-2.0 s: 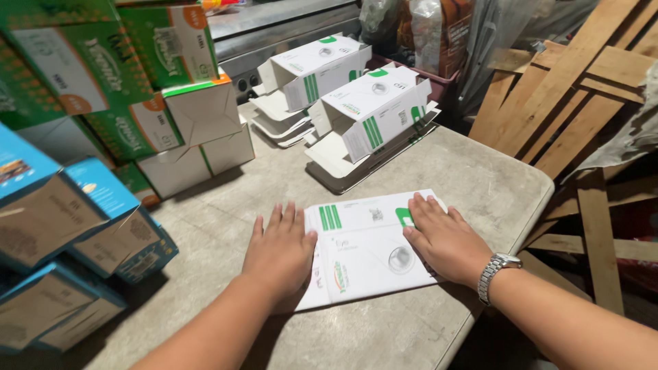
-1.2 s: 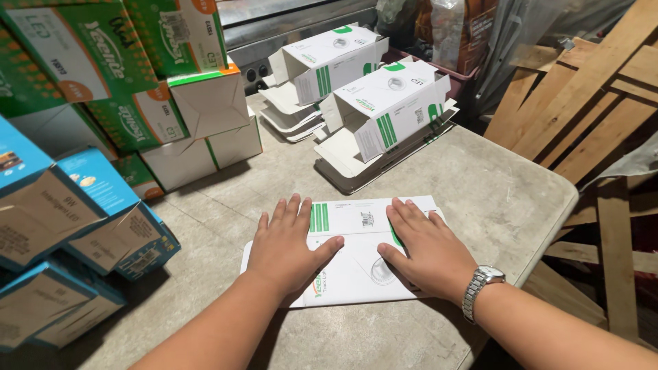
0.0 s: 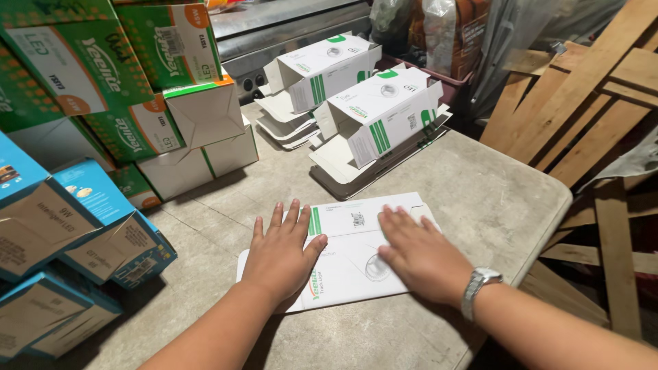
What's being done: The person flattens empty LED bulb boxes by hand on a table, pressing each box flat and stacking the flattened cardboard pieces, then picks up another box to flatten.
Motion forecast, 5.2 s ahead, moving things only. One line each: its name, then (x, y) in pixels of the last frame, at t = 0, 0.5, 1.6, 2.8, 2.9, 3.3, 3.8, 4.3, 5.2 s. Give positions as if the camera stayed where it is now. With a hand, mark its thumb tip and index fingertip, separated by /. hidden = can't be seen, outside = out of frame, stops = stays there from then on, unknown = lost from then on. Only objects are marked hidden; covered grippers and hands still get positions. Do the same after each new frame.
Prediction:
white and green LED bulb box: (352, 252) (338, 248) (339, 233) (346, 238) (341, 237) (356, 201) (372, 234) (356, 242) (343, 250)
left hand: (324, 237)/(307, 204) (384, 274)/(368, 227) (376, 278)/(360, 255) (320, 258)/(294, 179) (315, 254)/(286, 194) (317, 228)/(295, 165) (324, 263)/(324, 209) (344, 295)/(331, 243) (343, 273)/(308, 221)
right hand: (382, 249)/(385, 213) (381, 249)/(379, 216) (402, 274)/(393, 250) (397, 214)/(411, 171) (404, 211)/(411, 173) (422, 158)/(417, 167) (417, 210)/(423, 191) (381, 251)/(372, 227) (361, 273)/(354, 233)

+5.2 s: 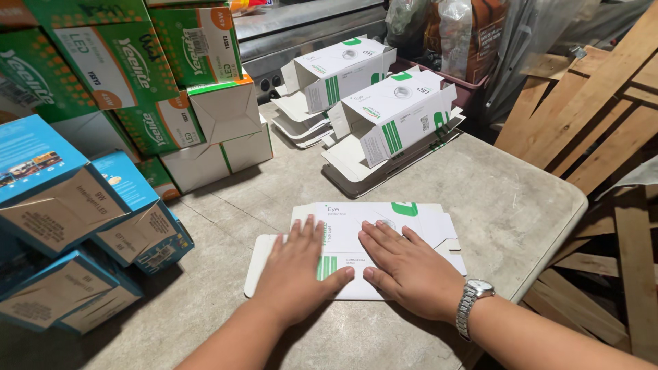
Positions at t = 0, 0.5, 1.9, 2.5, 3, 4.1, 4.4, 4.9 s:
white and green LED bulb box: (352, 250) (352, 251) (354, 249) (362, 246) (363, 245) (371, 251) (366, 244) (377, 248)
left hand: (351, 272)/(318, 220) (308, 258)/(291, 227) (261, 247)/(265, 232) (365, 264)/(354, 227) (364, 260)/(352, 225) (344, 244)/(330, 209) (365, 248)/(358, 214) (364, 251)/(338, 211)
right hand: (368, 273)/(363, 233) (367, 275)/(365, 233) (370, 270)/(367, 230) (376, 265)/(373, 231) (376, 256)/(373, 226) (403, 244)/(411, 213) (375, 259)/(376, 226) (411, 247)/(421, 214)

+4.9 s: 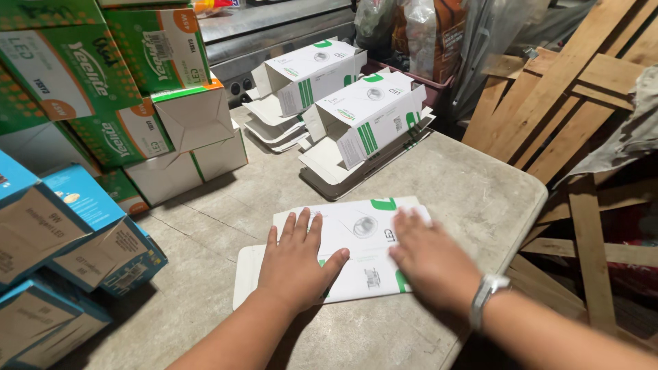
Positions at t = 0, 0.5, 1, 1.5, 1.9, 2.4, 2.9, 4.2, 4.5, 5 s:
white and green LED bulb box: (358, 250) (360, 249) (353, 250) (358, 249) (351, 249) (342, 249) (356, 250) (355, 239) (364, 198) (387, 104)
left hand: (345, 254)/(316, 216) (339, 252)/(313, 217) (339, 260)/(313, 220) (338, 257)/(314, 219) (335, 253)/(315, 219) (335, 254)/(317, 220) (333, 252)/(317, 217) (320, 231)/(294, 195) (306, 188)/(290, 156) (317, 111)/(310, 88)
right hand: (391, 245)/(398, 212) (407, 253)/(406, 222) (372, 274)/(369, 240) (418, 247)/(412, 222) (385, 247)/(389, 215) (354, 258)/(353, 223) (394, 231)/(401, 200) (398, 209)/(421, 164) (401, 168)/(425, 112) (415, 91)/(423, 58)

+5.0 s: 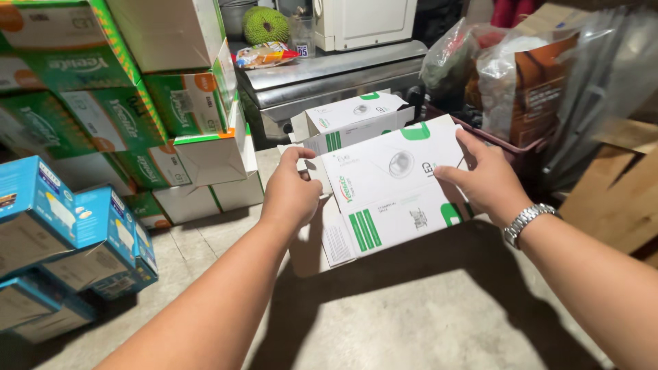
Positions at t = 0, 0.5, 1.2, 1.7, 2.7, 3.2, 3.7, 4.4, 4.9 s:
white and green LED bulb box: (382, 193) (383, 163) (372, 194) (374, 196) (368, 181) stops
half-open white and green LED bulb box: (353, 120) (353, 120) (353, 120) (353, 120) (337, 126) (337, 146) (337, 143) (338, 134) (346, 132)
left hand: (315, 185)/(313, 160) (330, 169)/(315, 141) (340, 213)/(325, 196) (340, 212)/(323, 198) (333, 159)/(311, 137) (335, 178)/(313, 162) (338, 180)/(312, 162) (335, 170)/(319, 151) (320, 168)/(311, 143)
right hand: (436, 172)/(457, 134) (418, 148)/(434, 121) (402, 183)/(409, 167) (403, 182)/(406, 168) (360, 139)/(356, 117) (359, 166)/(355, 151) (358, 166)/(353, 148) (361, 150)/(355, 131) (379, 141)/(381, 135)

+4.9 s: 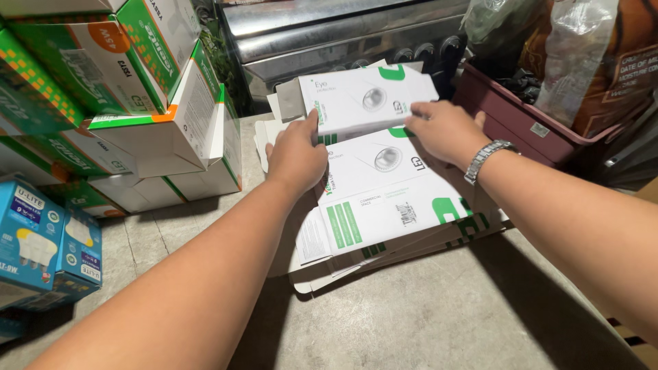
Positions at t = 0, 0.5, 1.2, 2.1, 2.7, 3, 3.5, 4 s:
half-open white and green LED bulb box: (362, 103) (350, 89) (348, 112) (350, 100) (348, 115) (348, 115) (348, 115) (353, 110)
left hand: (319, 149)/(314, 112) (310, 125)/(311, 91) (321, 139)/(313, 116) (317, 127)/(295, 84) (293, 147)/(270, 122) (327, 189)/(304, 155) (331, 191)/(309, 159) (309, 153)/(308, 138)
right hand: (405, 121)/(411, 111) (392, 110)/(399, 85) (383, 132)/(385, 105) (396, 123)/(405, 81) (401, 177)/(409, 135) (395, 198)/(398, 162) (393, 205)/(395, 165) (401, 190)/(401, 157)

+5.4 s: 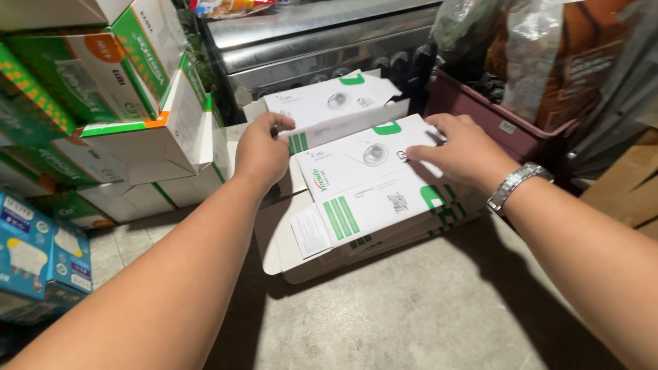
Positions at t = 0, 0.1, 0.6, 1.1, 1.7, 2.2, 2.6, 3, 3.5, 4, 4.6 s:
white and green LED bulb box: (365, 185) (367, 185) (375, 186) (370, 189) (374, 183) (380, 202) (378, 199) (386, 202) (392, 204) (387, 202) (395, 220)
stack of flattened white boxes: (375, 238) (375, 238) (375, 238) (380, 248) (375, 241) (381, 232) (379, 229) (387, 229) (393, 232) (390, 232) (399, 244)
half-open white and green LED bulb box: (329, 108) (330, 112) (320, 134) (320, 134) (320, 134) (320, 134) (320, 134) (320, 134) (320, 134) (320, 134) (326, 148)
left hand: (285, 140)/(290, 128) (287, 147)/(290, 132) (361, 208)/(333, 159) (358, 261)/(351, 186) (341, 189)/(287, 167) (347, 224)/(307, 184) (346, 208)/(298, 173) (351, 193)/(315, 170) (351, 199)/(330, 188) (338, 183)/(319, 180) (294, 173)/(286, 157)
right hand: (410, 155)/(429, 122) (413, 161)/(431, 137) (422, 206)/(430, 199) (431, 215)/(431, 217) (425, 209)/(435, 216) (431, 197)/(434, 200) (427, 199)/(429, 202) (423, 196)/(427, 193) (441, 195)/(431, 194) (427, 200)/(423, 196) (445, 215)/(438, 212)

